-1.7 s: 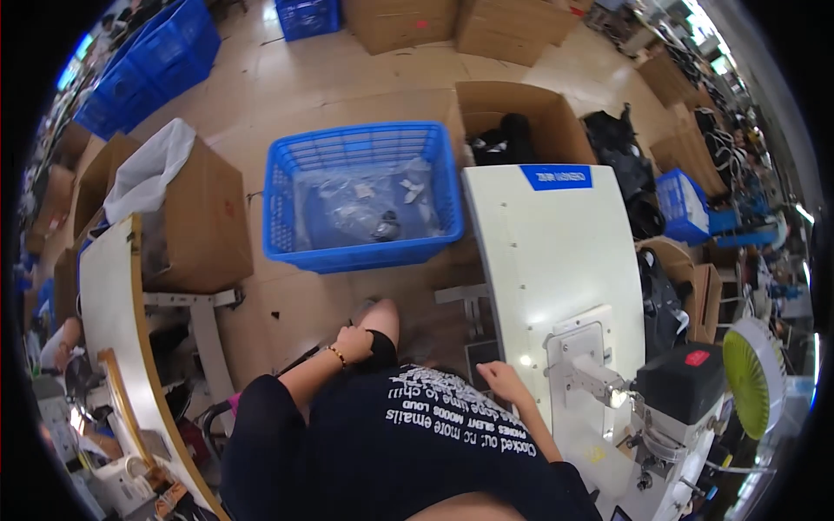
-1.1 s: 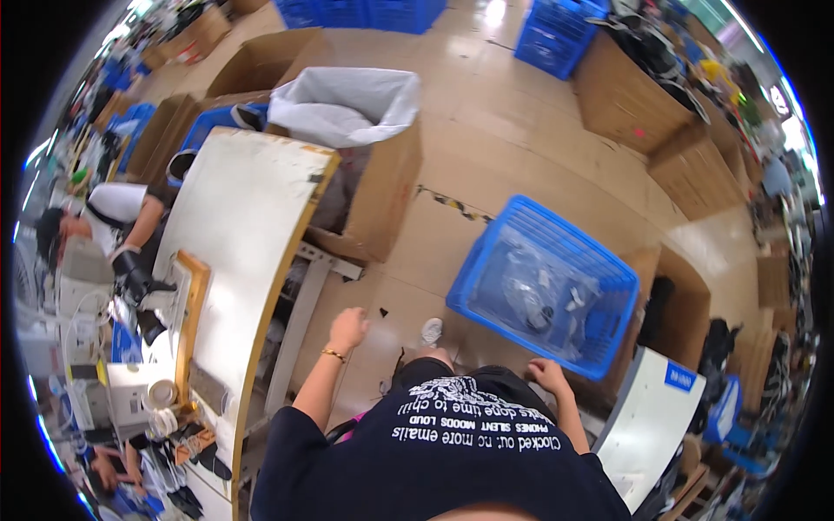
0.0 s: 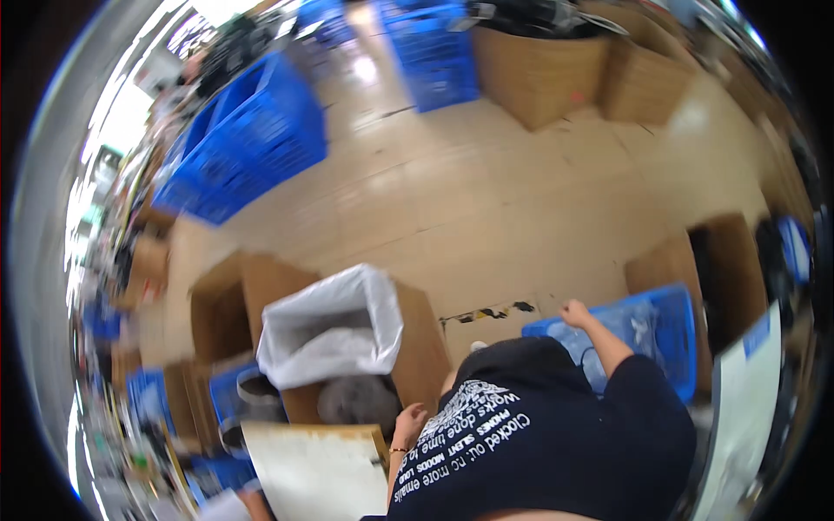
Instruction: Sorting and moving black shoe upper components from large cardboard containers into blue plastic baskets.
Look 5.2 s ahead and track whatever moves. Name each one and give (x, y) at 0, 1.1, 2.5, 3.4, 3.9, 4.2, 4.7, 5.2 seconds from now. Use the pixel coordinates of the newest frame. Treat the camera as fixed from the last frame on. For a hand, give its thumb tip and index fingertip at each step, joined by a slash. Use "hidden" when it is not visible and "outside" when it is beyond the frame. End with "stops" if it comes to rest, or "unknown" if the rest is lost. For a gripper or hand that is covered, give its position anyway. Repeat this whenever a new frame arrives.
large open cardboard box: (704, 280) (704, 280) (704, 280) (679, 204) (652, 184) (657, 169) (636, 179) (636, 179)
black shoe upper: hidden hidden hidden (692, 156) (692, 156) (692, 156) (692, 156) (686, 182)
left hand: (427, 414)/(423, 407) (551, 120)/(550, 123) (696, 172)/(691, 173) (635, 134)/(633, 135) (642, 110)/(645, 104) (635, 128)/(642, 128) (621, 183)/(613, 179) (661, 180)/(653, 177)
right hand: (560, 315)/(563, 317) (611, 307)/(607, 313) (665, 216)/(661, 217) (614, 140)/(617, 142) (612, 174)/(611, 177) (589, 140)/(589, 144) (603, 202)/(596, 214) (616, 197)/(609, 195)

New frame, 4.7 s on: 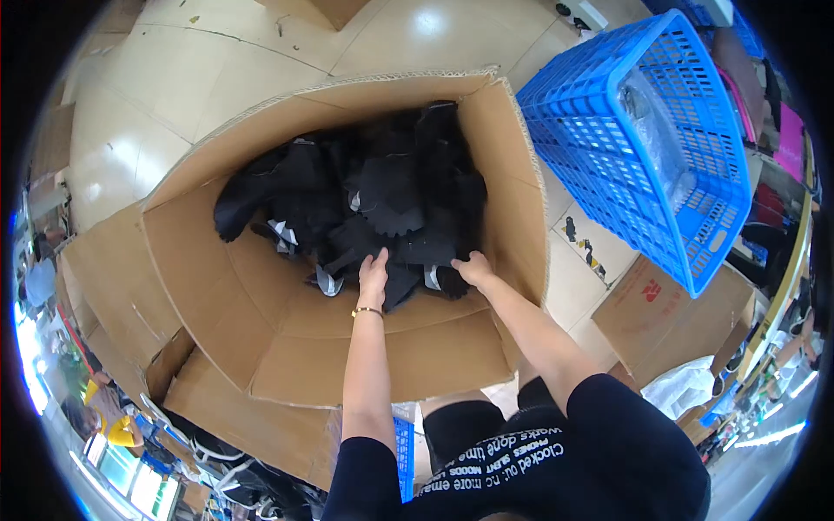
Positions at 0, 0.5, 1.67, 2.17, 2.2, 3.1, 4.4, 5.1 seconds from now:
black shoe upper: (388, 193) (338, 183) (714, 143) hidden hidden hidden hidden hidden
black shoe upper: (437, 234) (426, 227) (745, 204) hidden hidden hidden hidden hidden
black shoe upper: hidden hidden (397, 252) (397, 252) (397, 252) (301, 275) (679, 124) hidden
black shoe upper: hidden hidden hidden (422, 171) (420, 170) (471, 256) (722, 197) hidden
left hand: (388, 249)/(378, 253) (324, 192)/(328, 206) (498, 146)/(484, 125) (386, 296)/(378, 301) (390, 297)/(380, 302) (325, 354)/(323, 350) (342, 328)/(338, 327) (247, 201)/(223, 203)
right hand: (453, 260)/(472, 253) (434, 250)/(444, 266) (742, 271)/(740, 258) (459, 190)/(473, 171) (460, 186)/(476, 166) (556, 274)/(561, 269) (473, 247)/(467, 239) (403, 209)/(416, 203)

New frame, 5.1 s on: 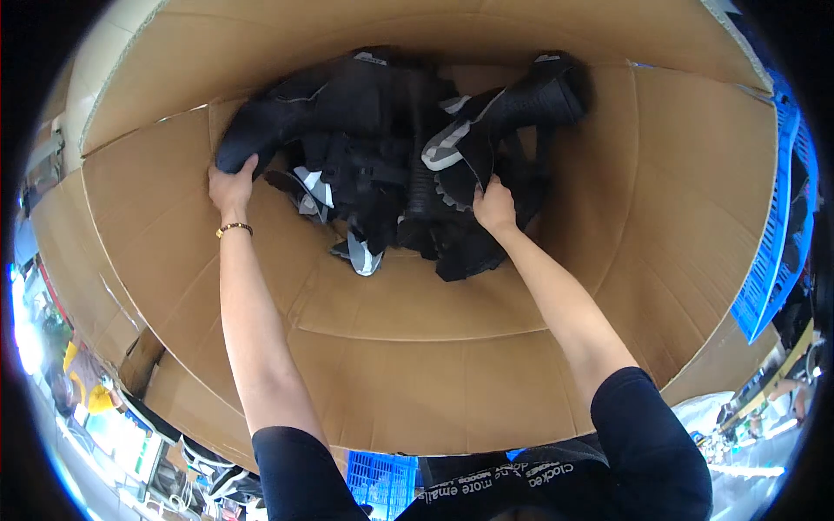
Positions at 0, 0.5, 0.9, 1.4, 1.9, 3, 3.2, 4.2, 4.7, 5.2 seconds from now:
black shoe upper: (502, 124) (713, 381) hidden hidden hidden hidden hidden hidden hidden hidden
black shoe upper: (367, 221) (367, 221) (367, 221) (367, 221) (367, 221) (89, 327) hidden (778, 233) (762, 140) (778, 165)
black shoe upper: hidden hidden hidden hidden (479, 201) (635, 285) (792, 275) (777, 244) stops
left hand: (252, 153)/(216, 154) (227, 515)/(207, 470) unknown
right hand: (480, 187)/(494, 180) (663, 420)/(639, 406) unknown

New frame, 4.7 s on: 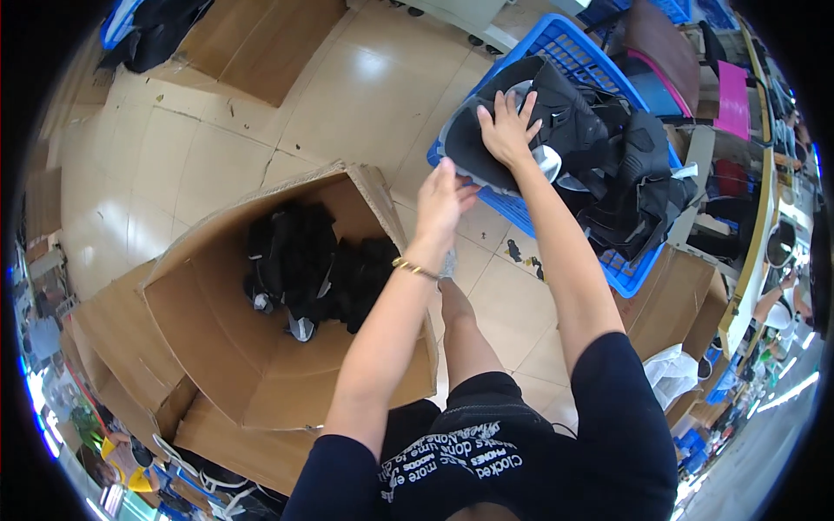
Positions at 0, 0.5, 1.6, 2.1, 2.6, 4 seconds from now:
black shoe upper: (521, 124) (555, 129) (555, 129) (555, 129) hidden hidden
black shoe upper: hidden (309, 299) (324, 300) (204, 359) (652, 140) (615, 145)
black shoe upper: (365, 280) (365, 280) (372, 277) (321, 285) (730, 276) (667, 204)
left hand: (451, 159)/(466, 165) (291, 362)/(293, 360) (318, 314)/(322, 320) (200, 394)/(214, 395) (303, 320)/(371, 343) (460, 246)/(460, 226)
right hand: (482, 112)/(508, 90) (442, 136)/(437, 114) (381, 273)/(395, 276) (418, 299)/(425, 320) (705, 329)/(699, 323) (667, 249)/(693, 257)

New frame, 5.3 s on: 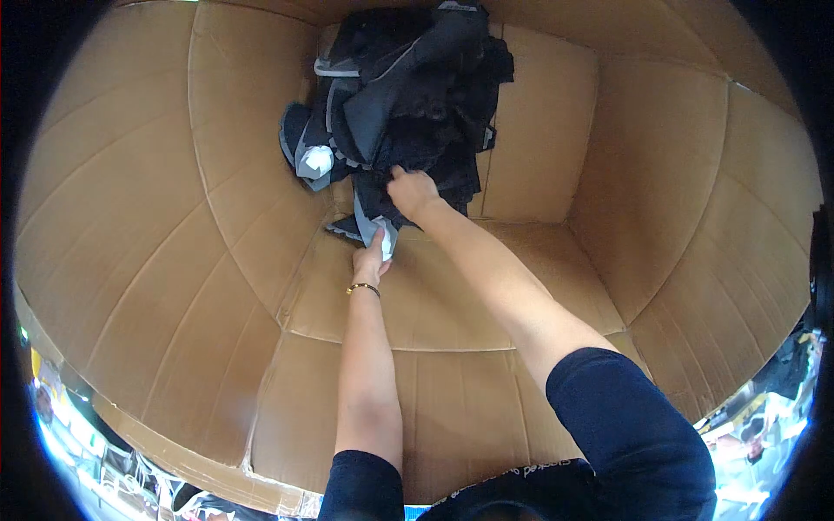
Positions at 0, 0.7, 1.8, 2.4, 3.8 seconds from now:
large open cardboard box: (417, 221) (417, 221) (417, 221) (417, 221) (455, 190)
black shoe upper: (378, 202) (438, 440) hidden hidden hidden
black shoe upper: (417, 117) (659, 352) (786, 335) (786, 335) hidden
left hand: (381, 228)/(382, 245) (367, 487)/(372, 484) unknown
right hand: (405, 195)/(397, 185) (745, 483)/(750, 470) (783, 361)/(782, 359) unknown

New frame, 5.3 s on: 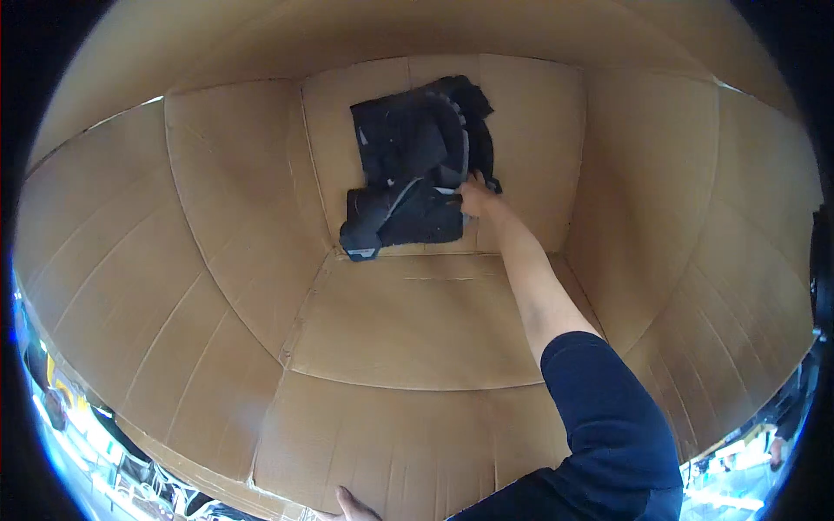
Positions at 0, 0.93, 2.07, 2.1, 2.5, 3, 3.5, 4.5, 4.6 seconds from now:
large open cardboard box: (424, 228) (417, 154) hidden hidden hidden hidden hidden hidden hidden
left hand: (340, 491)/(313, 489) (208, 402)/(168, 388) unknown

